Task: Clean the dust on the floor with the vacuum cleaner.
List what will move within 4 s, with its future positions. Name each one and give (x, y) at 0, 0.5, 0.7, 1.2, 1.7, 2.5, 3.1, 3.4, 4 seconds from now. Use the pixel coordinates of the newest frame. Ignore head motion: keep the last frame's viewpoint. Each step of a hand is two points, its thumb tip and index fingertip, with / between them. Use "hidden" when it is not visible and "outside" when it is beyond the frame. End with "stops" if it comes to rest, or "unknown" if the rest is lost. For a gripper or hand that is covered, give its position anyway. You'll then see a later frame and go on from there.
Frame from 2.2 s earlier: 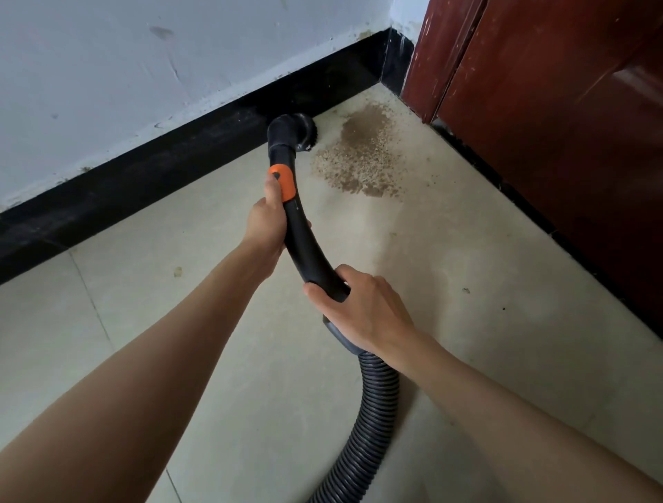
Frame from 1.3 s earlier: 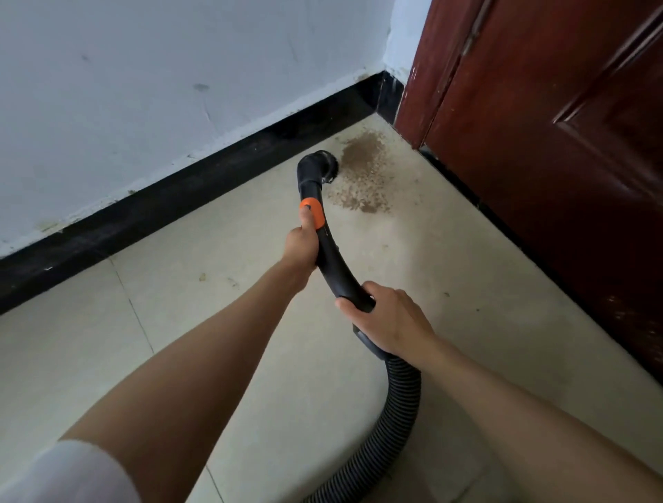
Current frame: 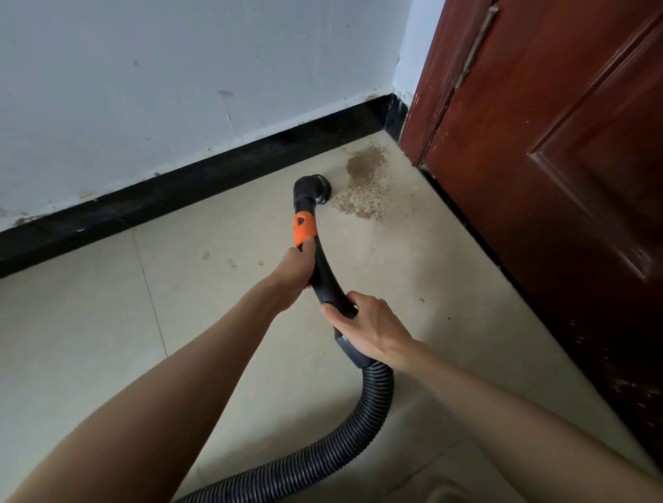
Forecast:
black vacuum hose with handle and brush nozzle: (327, 286) (348, 274) (330, 274) (334, 311) (366, 294) (376, 324) (405, 299) (394, 294) (388, 286)
left hand: (309, 238)/(312, 254) (333, 223)/(332, 242) (313, 227)/(313, 244) (319, 260)/(320, 278) (355, 241)/(352, 261) (365, 265)/(361, 285) (409, 245)/(397, 263) (399, 236)/(381, 250) (397, 228)/(375, 240)
right hand: (323, 302)/(343, 319) (341, 285)/(361, 304) (326, 286)/(347, 303) (329, 327)/(350, 344) (360, 307)/(377, 328) (370, 341)/(396, 364) (395, 309)/(406, 331) (386, 304)/(397, 325) (380, 295)/(390, 319)

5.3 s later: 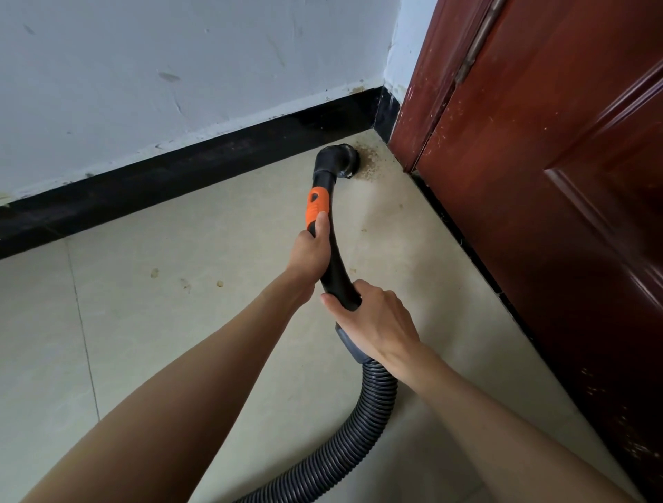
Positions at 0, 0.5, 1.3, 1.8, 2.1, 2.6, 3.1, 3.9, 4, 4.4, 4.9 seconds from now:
black vacuum hose with handle and brush nozzle: (338, 282) (328, 279) (383, 241) (357, 258) (346, 273) (384, 258) (332, 281) (387, 276) (378, 263) (381, 275) (340, 334)
left hand: (321, 210)/(327, 237) (298, 215)/(313, 239) (371, 177)/(364, 200) (337, 196)/(333, 215) (317, 212)/(319, 233) (372, 195)/(362, 217) (307, 219)/(304, 241) (379, 209)/(371, 230) (368, 197)/(358, 219) (377, 209)/(368, 230) (353, 259)/(351, 283)
right hand: (324, 289)/(347, 304) (318, 290)/(342, 296) (374, 249)/(399, 266) (351, 269)/(375, 282) (341, 283)/(366, 289) (375, 267)/(399, 285) (329, 298)/(358, 305) (375, 284)/(400, 305) (370, 271)/(390, 288) (374, 283)/(397, 305) (325, 356)/(337, 372)

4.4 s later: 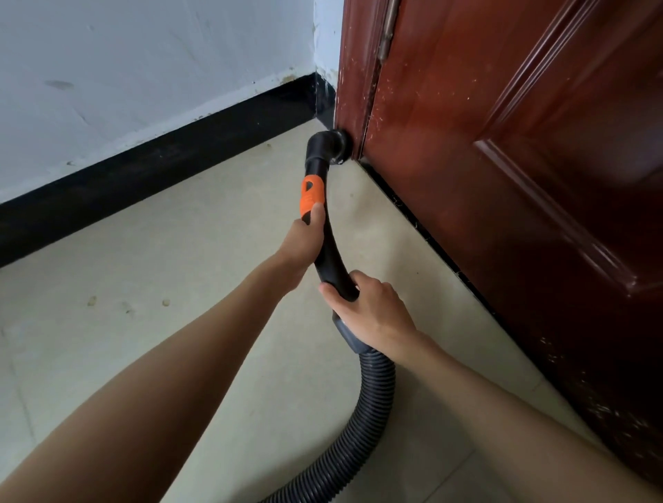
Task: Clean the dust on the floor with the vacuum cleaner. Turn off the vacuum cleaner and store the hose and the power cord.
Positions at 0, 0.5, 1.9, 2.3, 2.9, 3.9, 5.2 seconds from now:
black vacuum hose with handle and brush nozzle: (331, 270) (289, 339) outside (170, 420) hidden hidden hidden
left hand: (319, 202)/(317, 224) (295, 259)/(297, 283) (244, 471)/(253, 443) (218, 313)/(212, 332) unknown
right hand: (321, 280)/(347, 300) (272, 365)/(290, 380) (275, 373)/(272, 381) (264, 305)/(262, 304) unknown

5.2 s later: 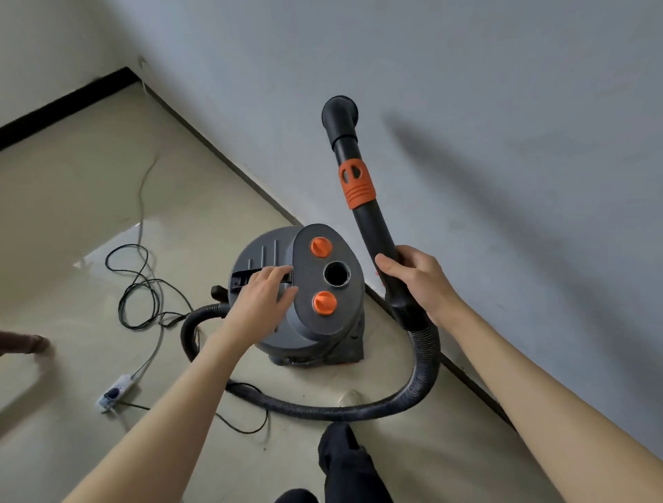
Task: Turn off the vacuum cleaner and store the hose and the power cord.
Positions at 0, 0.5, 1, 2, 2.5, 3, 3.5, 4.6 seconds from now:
black vacuum hose with handle and brush nozzle: (385, 254) (358, 238) (358, 235) (362, 259) (362, 279) (360, 280) (320, 277) (199, 204)
left hand: (293, 284)/(289, 262) (324, 249)/(322, 241) (324, 249)/(315, 248) (320, 264)/(316, 246) (330, 311)/(319, 304) (327, 304)/(321, 306) (299, 253)/(309, 256) (169, 230)/(162, 172)
right hand: (375, 255)/(375, 261) (351, 240)/(353, 242) (353, 238)/(356, 239) (355, 262)/(358, 261) (356, 285)/(361, 284) (354, 288)/(359, 286) (313, 288)/(318, 284) (206, 231)/(223, 215)

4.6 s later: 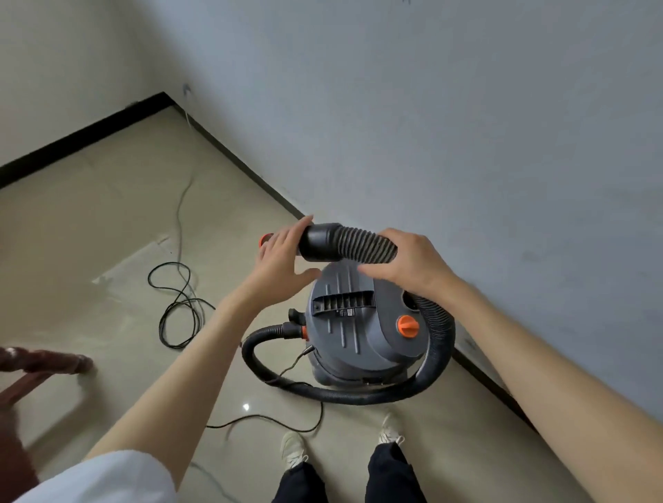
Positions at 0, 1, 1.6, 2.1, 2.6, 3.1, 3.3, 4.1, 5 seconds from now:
black vacuum hose with handle and brush nozzle: (347, 243) (322, 174) (284, 172) (284, 231) (308, 291) (306, 323) (309, 324) (318, 335) (321, 337)
left hand: (314, 264)/(308, 213) (289, 206)/(263, 191) (250, 208)/(233, 211) (254, 252)/(246, 255) (305, 304)/(292, 294) (303, 322)/(294, 319) (296, 307)/(292, 325) (302, 321)/(303, 326) (305, 335)/(303, 332)
right hand: (359, 267)/(372, 253) (415, 245)/(428, 234) (367, 215)/(382, 198) (355, 236)/(361, 223) (326, 264)/(324, 253) (298, 285)/(298, 280) (294, 290)/(299, 283) (293, 305)/(295, 289) (299, 315)/(301, 311)

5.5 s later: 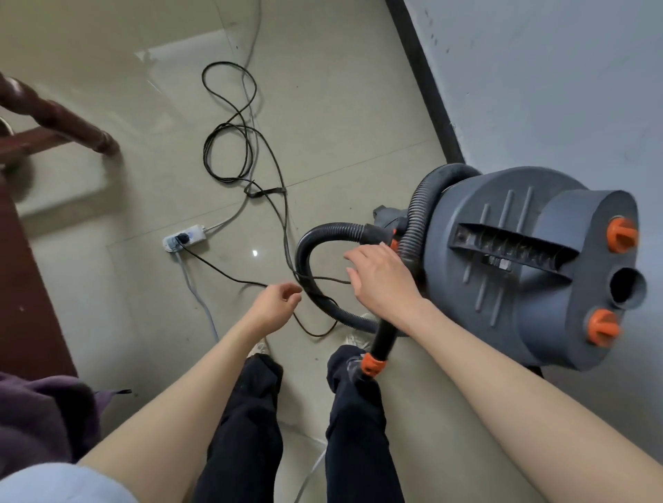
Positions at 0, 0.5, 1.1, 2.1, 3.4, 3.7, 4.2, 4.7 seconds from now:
black power cord: (233, 154) (233, 154) (233, 154) (230, 191) (276, 215) (273, 214) (233, 190) (224, 195)
left hand: (299, 293)/(302, 288) (245, 296)/(249, 291) (178, 256)/(167, 244) (176, 236)/(174, 236) (208, 230)/(216, 227) (216, 226)/(223, 229) (181, 220)/(186, 215) (198, 207)/(192, 163)
right hand: (348, 267)/(346, 254) (302, 283)/(310, 274) (216, 244)/(213, 229) (194, 238)/(191, 227) (271, 222)/(291, 213) (270, 220)/(275, 228) (233, 201)/(235, 212) (222, 204)/(221, 208)

